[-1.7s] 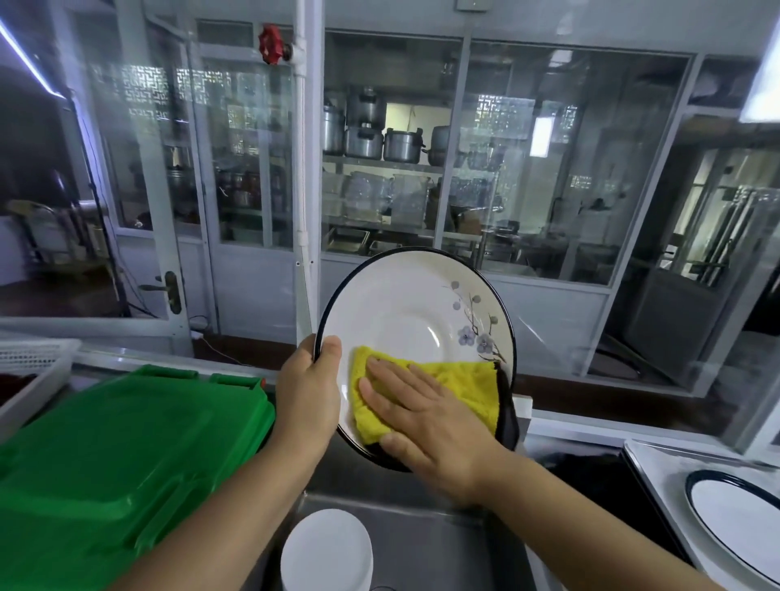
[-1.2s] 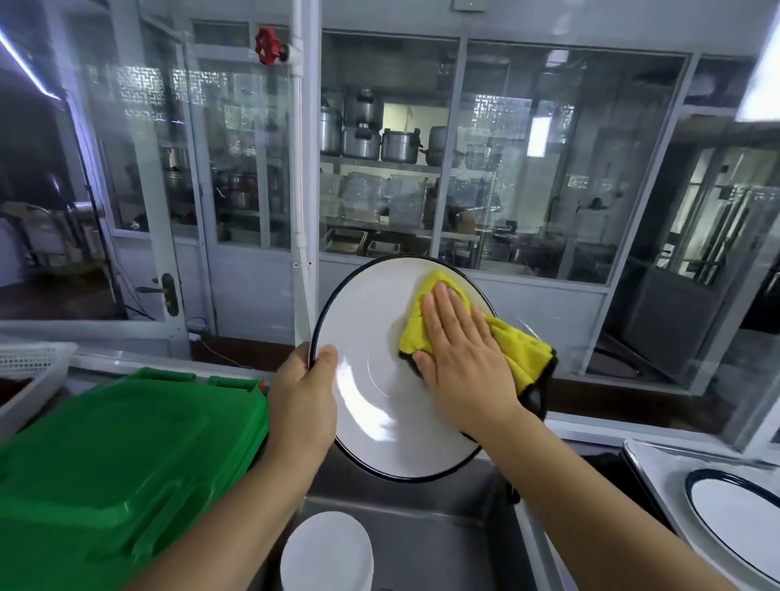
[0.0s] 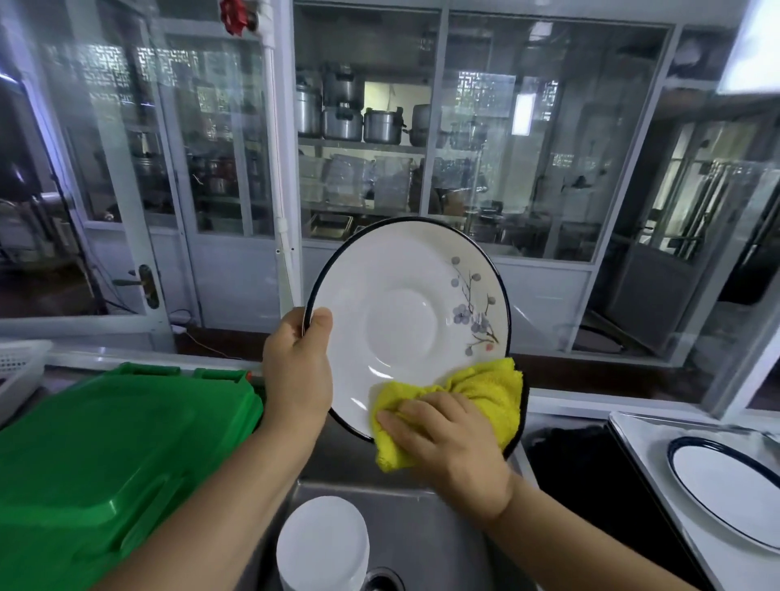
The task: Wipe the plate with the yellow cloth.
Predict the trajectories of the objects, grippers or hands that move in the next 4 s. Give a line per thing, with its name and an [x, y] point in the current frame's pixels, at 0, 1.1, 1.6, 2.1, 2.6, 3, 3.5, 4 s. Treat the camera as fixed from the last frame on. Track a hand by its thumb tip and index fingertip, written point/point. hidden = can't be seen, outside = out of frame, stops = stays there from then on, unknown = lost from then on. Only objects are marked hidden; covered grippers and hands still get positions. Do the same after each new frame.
black-rimmed floral deep plate: [407, 329] [419, 318] [417, 279] [415, 300] [414, 294] [413, 330] [407, 318] [422, 352]
yellow cloth with dark backing: [453, 406] [494, 384] [473, 387] [505, 363] [472, 385] [504, 303] [406, 359] [416, 321]
left hand: [326, 306]/[329, 328] [325, 310]/[342, 300] [355, 340]/[354, 305] [335, 272]/[350, 268] [335, 322]/[342, 299] [342, 333]/[355, 312] [321, 310]/[341, 294] [346, 323]/[366, 311]
right hand: [394, 433]/[381, 407] [436, 402]/[417, 396] [405, 381]/[393, 374] [443, 384]/[431, 378] [414, 391]/[396, 382] [465, 343]/[452, 291] [364, 414]/[336, 366] [368, 366]/[342, 314]

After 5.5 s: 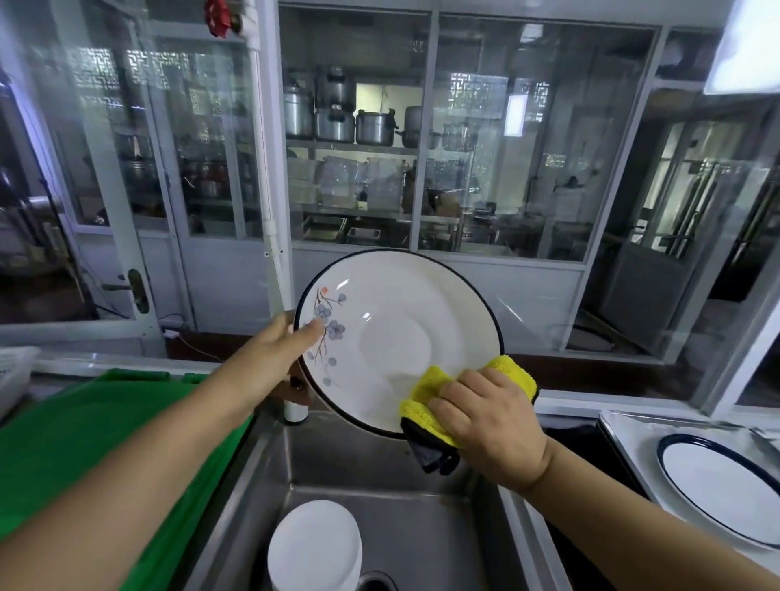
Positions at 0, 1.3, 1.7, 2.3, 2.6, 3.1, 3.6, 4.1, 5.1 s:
black-rimmed floral deep plate: [399, 342] [419, 373] [420, 370] [416, 311] [423, 326] [417, 359] [423, 312] [406, 365] [425, 350]
yellow cloth with dark backing: [463, 402] [460, 340] [475, 330] [494, 378] [527, 365] [475, 333] [511, 368] [500, 346] [514, 392]
left hand: [326, 319]/[320, 320] [423, 369]/[413, 337] [415, 378]/[405, 348] [375, 337]/[373, 293] [352, 349]/[377, 311] [437, 318]/[374, 324] [361, 267]/[358, 281] [418, 330]/[397, 302] [400, 369]/[403, 322]
right hand: [429, 397]/[441, 406] [456, 344]/[444, 300] [465, 337]/[452, 269] [494, 323]/[488, 306] [514, 342]/[506, 319] [451, 360]/[462, 281] [504, 332]/[503, 307] [477, 357]/[480, 313] [504, 337]/[493, 339]

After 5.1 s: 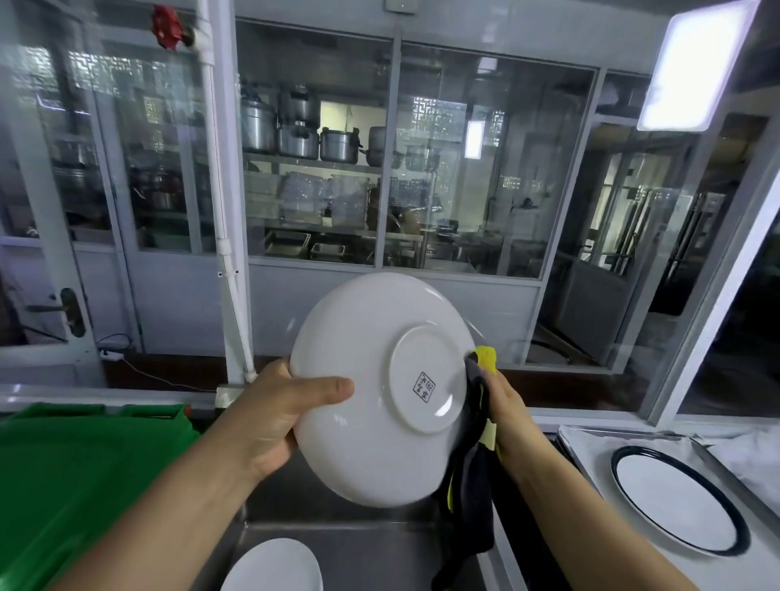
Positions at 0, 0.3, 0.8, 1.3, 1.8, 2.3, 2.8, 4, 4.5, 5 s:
black-rimmed floral deep plate: [383, 388] [370, 389] [361, 403] [353, 391] [344, 409] [316, 383] [310, 371] [183, 460] [362, 484] [683, 459]
yellow cloth with dark backing: [475, 420] [468, 394] [406, 406] [395, 383] [381, 355] [379, 428] [346, 420] [285, 377] [461, 426] [732, 545]
left hand: [355, 412]/[360, 355] [337, 397]/[340, 349] [331, 399]/[341, 365] [324, 389]/[329, 352] [311, 402]/[325, 372] [289, 370]/[292, 344] [294, 359]/[294, 355] [226, 459]/[253, 419] [369, 491]/[382, 461] [662, 484]/[638, 470]
right hand: [465, 365]/[454, 366] [463, 352]/[471, 341] [404, 403]/[392, 368] [391, 383]/[383, 350] [381, 348]/[367, 324] [378, 424]/[377, 399] [294, 433]/[302, 373] [259, 370]/[262, 323] [455, 385]/[440, 394] [745, 502]/[746, 537]

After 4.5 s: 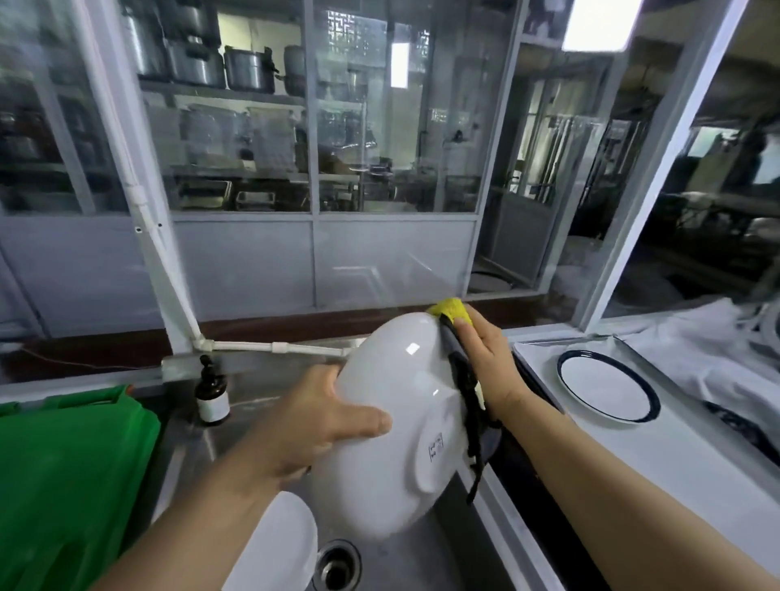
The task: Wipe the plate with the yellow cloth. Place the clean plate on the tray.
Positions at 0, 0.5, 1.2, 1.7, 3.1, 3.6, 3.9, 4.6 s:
black-rimmed floral deep plate: [392, 424] [644, 350] [653, 349] [645, 362] [652, 346] hidden hidden hidden
yellow cloth with dark backing: [458, 353] [664, 413] [749, 443] [744, 442] [637, 382] [406, 441] [351, 483] [344, 498]
left hand: [391, 430]/[392, 400] [622, 375]/[601, 367] [615, 403]/[630, 390] [604, 408]/[622, 406] [556, 408]/[547, 414] [290, 539]/[287, 554] [242, 574]/outside [241, 578]/[238, 575]
right hand: [450, 314]/[432, 326] [673, 378]/[674, 404] [762, 418]/[750, 427] [752, 426]/[742, 416] [637, 365]/[634, 376] [403, 435]/[402, 435] [350, 477]/[350, 482] [343, 489]/[345, 492]

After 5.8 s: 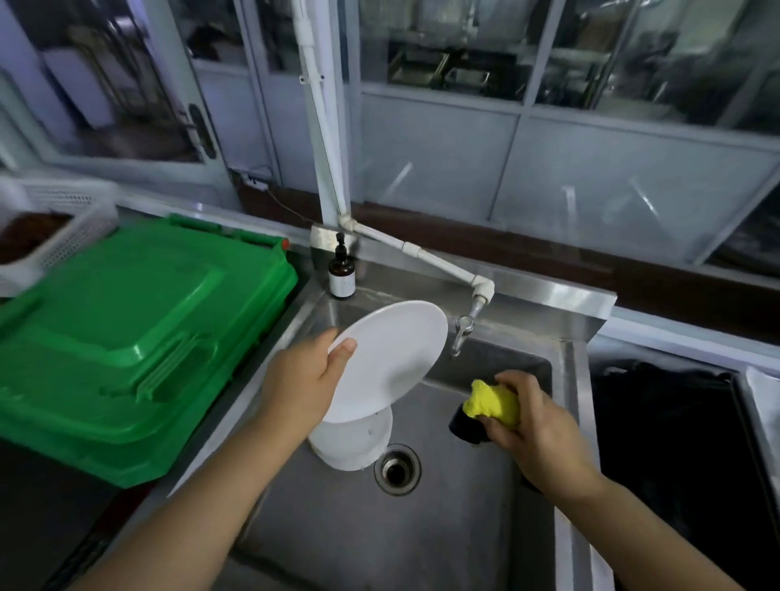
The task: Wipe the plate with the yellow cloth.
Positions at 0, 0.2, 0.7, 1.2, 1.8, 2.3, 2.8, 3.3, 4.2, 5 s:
yellow cloth with dark backing: [487, 408] [492, 385] [391, 242] [356, 254] [448, 172] [391, 249] [395, 120] [506, 193] [544, 198] [514, 157]
small plain white plate: [380, 362] [381, 342] [369, 284] [367, 232] [354, 231] [344, 196] [387, 280] [390, 249] [418, 229] [403, 226]
left hand: [349, 336]/[342, 354] [347, 319]/[333, 340] [292, 216]/[303, 246] [219, 139]/[250, 185] [200, 129]/[235, 141] [167, 85]/[212, 109] [272, 147]/[280, 222] [284, 167]/[304, 194] [319, 147]/[340, 163] [286, 119]/[327, 170]
right hand: [480, 430]/[495, 385] [486, 406]/[500, 355] [396, 273]/[378, 230] [277, 267]/[250, 224] [428, 194]/[421, 121] [373, 290]/[331, 234] [302, 156]/[287, 74] [461, 174]/[483, 108] [511, 179]/[541, 120] [456, 179]/[502, 104]

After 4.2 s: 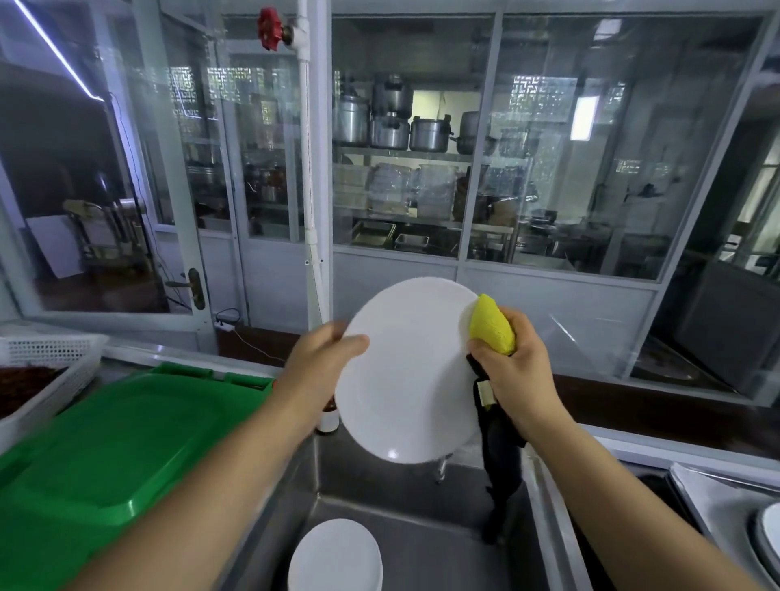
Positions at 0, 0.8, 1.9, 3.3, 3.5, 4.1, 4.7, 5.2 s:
yellow cloth with dark backing: [490, 353] [470, 330] [461, 341] [435, 351] [422, 379] [422, 365] [408, 341] [458, 369]
small plain white plate: [412, 370] [402, 368] [384, 353] [396, 368] [399, 367] [400, 373] [394, 405] [401, 359]
left hand: [370, 335]/[377, 340] [347, 318]/[366, 343] [305, 305]/[340, 329] [367, 338]/[371, 338] [356, 328]/[364, 329] [364, 332]/[372, 333] [394, 354]/[397, 349] [382, 336]/[389, 328]
right hand: [470, 342]/[481, 316] [440, 343]/[459, 304] [439, 343]/[461, 315] [411, 363]/[437, 323] [383, 393]/[383, 349] [392, 376]/[397, 335] [397, 337]/[394, 291] [468, 324]/[453, 315]

